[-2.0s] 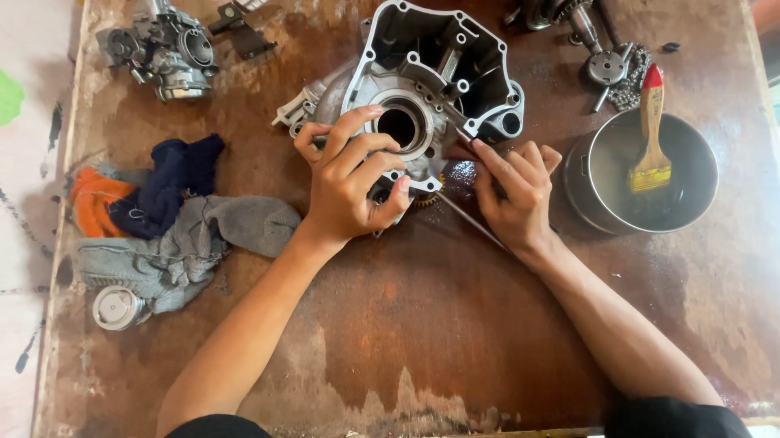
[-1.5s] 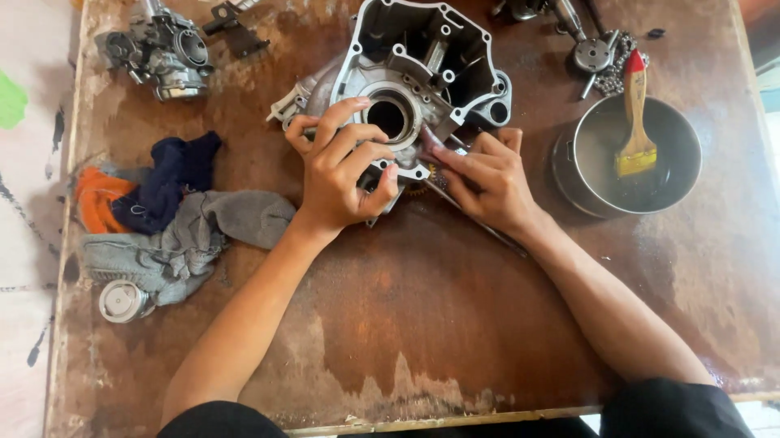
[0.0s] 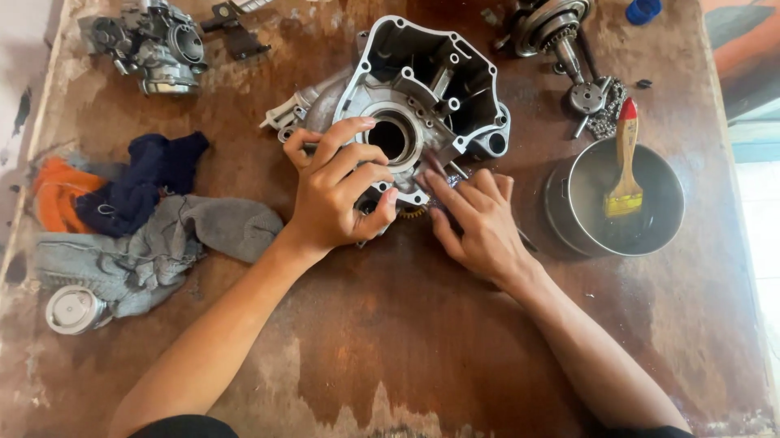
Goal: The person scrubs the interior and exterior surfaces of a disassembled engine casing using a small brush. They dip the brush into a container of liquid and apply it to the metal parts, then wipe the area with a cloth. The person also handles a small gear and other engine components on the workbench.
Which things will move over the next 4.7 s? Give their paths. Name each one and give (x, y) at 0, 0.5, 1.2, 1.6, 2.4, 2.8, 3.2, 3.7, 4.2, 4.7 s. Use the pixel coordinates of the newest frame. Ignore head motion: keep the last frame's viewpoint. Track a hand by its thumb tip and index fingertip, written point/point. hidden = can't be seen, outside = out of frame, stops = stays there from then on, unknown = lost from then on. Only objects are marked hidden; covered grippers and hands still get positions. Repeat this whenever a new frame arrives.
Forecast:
folded reddish-brown sandpaper: (434, 167) (430, 176) (427, 177) (432, 173) (432, 172) (448, 159) (440, 164) (441, 170) (445, 166) (429, 175)
right hand: (438, 211)/(433, 169) (431, 224)/(429, 178) (449, 221)/(430, 186) (455, 218)/(432, 186) (433, 228)/(431, 185) (433, 229)/(438, 172) (427, 229)/(426, 176) (435, 230)/(431, 186) (442, 227)/(442, 199) (449, 217)/(427, 188)

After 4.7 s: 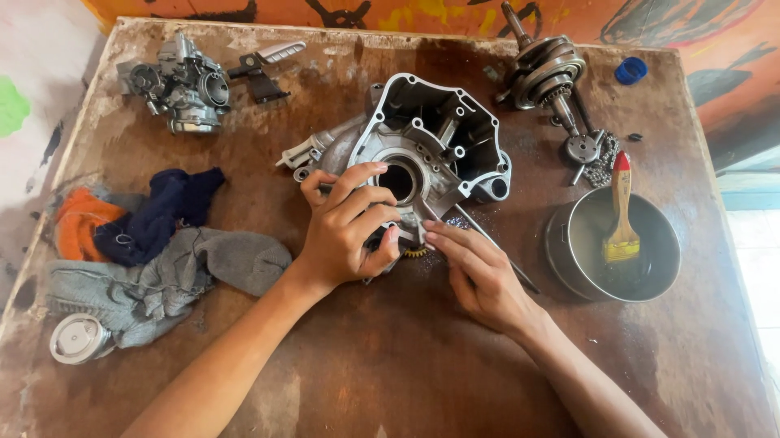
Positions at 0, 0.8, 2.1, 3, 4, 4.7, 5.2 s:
folded reddish-brown sandpaper: (433, 217) (437, 209) (449, 190) (434, 208) (455, 191) (445, 203) (466, 183)
right hand: (452, 257)/(431, 229) (458, 256)/(434, 221) (466, 247)/(442, 211) (465, 252)/(437, 216) (467, 244)/(443, 211) (469, 248)/(445, 219) (478, 238)/(454, 208)

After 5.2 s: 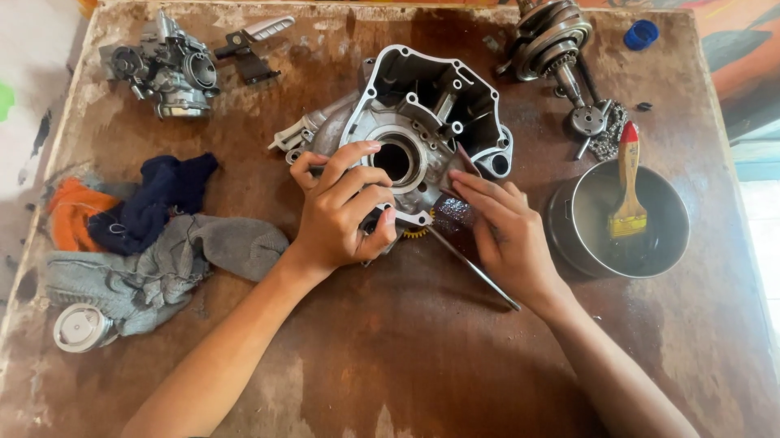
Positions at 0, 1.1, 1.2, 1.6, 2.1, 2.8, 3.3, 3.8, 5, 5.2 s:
silver engine casing with long studs: (413, 129) (414, 131) (414, 132) (413, 132) (400, 137) (388, 137) (399, 143) (404, 135) stops
folded reddish-brown sandpaper: (462, 165) (437, 196) (446, 184) (455, 173) (422, 128) (433, 192) (487, 164) (479, 140) stops
right hand: (475, 222)/(449, 192) (460, 239)/(435, 207) (464, 231)/(440, 201) (462, 230)/(440, 198) (447, 190)/(414, 156) (453, 207)/(427, 181) (495, 198)/(478, 161) (487, 186)/(470, 152) (496, 185)/(476, 145) (488, 187)/(466, 150)

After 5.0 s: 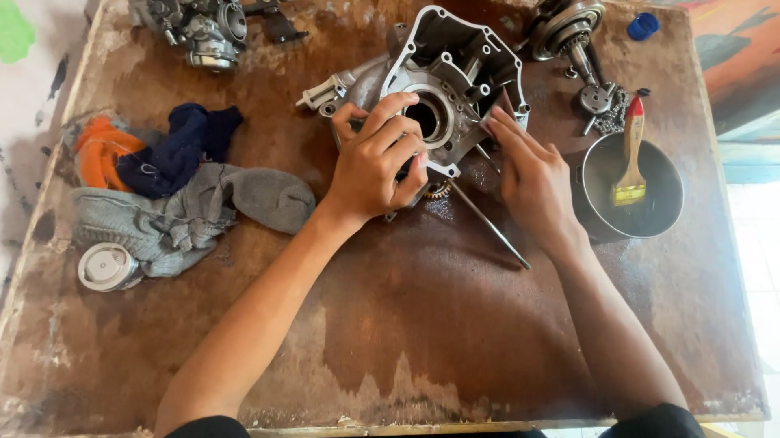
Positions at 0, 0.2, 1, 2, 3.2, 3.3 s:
folded reddish-brown sandpaper: (500, 109) (497, 108) (467, 131) (467, 146) (522, 168) (516, 180)
right hand: (515, 151)/(501, 112) (506, 155)/(489, 119) (488, 177)/(455, 150) (482, 185)/(459, 150) (527, 214)/(508, 181) (527, 213)/(511, 184)

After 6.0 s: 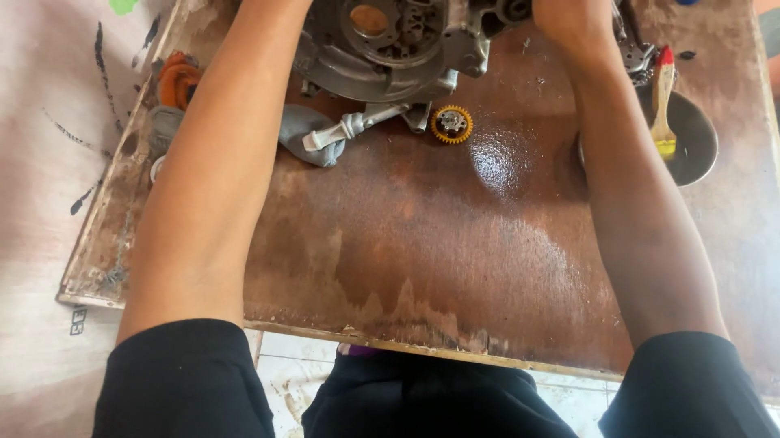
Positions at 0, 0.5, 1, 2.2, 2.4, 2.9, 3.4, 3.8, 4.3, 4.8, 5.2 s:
silver engine casing with long studs: hidden hidden hidden (401, 27) (409, 35) (395, 9) (399, 17) (401, 22) (411, 28) (407, 32) (405, 35)
folded reddish-brown sandpaper: hidden hidden (662, 29) (635, 159) (642, 152) (697, 54) (597, 27) (665, 13) outside outside outside

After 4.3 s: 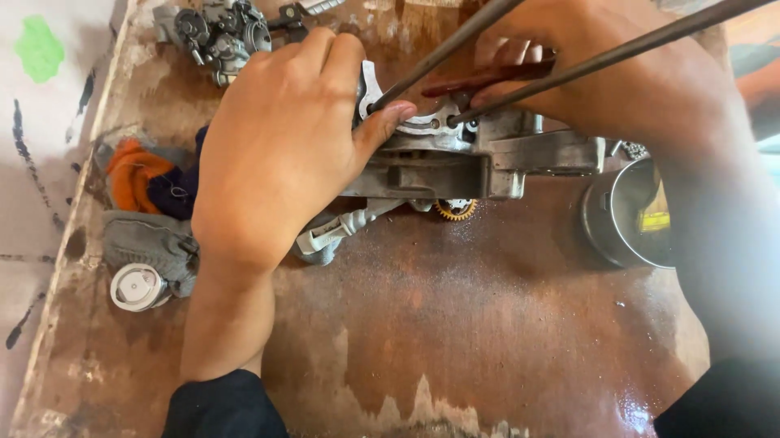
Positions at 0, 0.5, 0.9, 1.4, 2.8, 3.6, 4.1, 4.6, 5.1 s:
silver engine casing with long studs: (439, 152) (433, 156) (429, 156) (430, 158) (430, 161) (427, 154) (421, 149) (434, 147) (433, 156)
folded reddish-brown sandpaper: (481, 83) (496, 100) (472, 91) (492, 87) (492, 108) (503, 83) (478, 86) (487, 83) (503, 72)
left hand: (410, 110)/(340, 78) (407, 113)/(338, 90) (409, 118)/(339, 88) (407, 118)/(342, 83) (405, 117)/(335, 75) (406, 110)/(344, 75) (395, 105)/(332, 84) (402, 100)/(338, 75) (402, 108)/(331, 86)
right hand: (483, 96)/(501, 57) (509, 105)/(466, 68) (505, 90)/(482, 70) (493, 110)/(492, 71) (507, 116)/(503, 95) (465, 120)/(465, 57) (498, 94)/(546, 70) (505, 89)/(565, 72) (493, 85)/(570, 65)

